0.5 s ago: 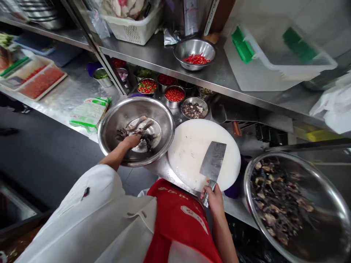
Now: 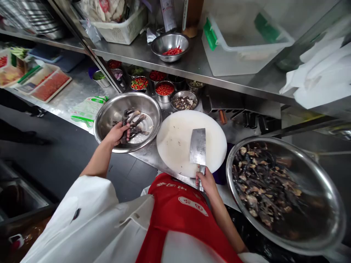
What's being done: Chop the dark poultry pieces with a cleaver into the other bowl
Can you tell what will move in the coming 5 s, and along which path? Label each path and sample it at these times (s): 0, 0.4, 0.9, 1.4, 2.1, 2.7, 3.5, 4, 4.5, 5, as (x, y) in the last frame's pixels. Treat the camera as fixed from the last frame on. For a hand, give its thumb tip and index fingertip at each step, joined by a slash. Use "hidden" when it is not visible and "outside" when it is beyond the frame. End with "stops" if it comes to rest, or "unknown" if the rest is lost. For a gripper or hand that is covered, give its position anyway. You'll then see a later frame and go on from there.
steel cleaver: (199, 150) (201, 148) hidden hidden (189, 134) (195, 135) (188, 129) (191, 130) (191, 124) (187, 130)
dark chicken foot: (128, 129) (182, 148) (189, 148) (180, 140) (186, 140) (181, 142) (183, 136) (182, 140) (181, 142) (180, 143)
left hand: (132, 127)/(132, 127) (179, 155)/(177, 147) (189, 144)/(184, 142) (177, 138)/(175, 139) (187, 138)/(181, 137) (179, 138)/(176, 137) (181, 135)/(180, 132) (180, 132)/(174, 133) unknown
right hand: (197, 173)/(198, 169) (205, 175)/(204, 164) unknown

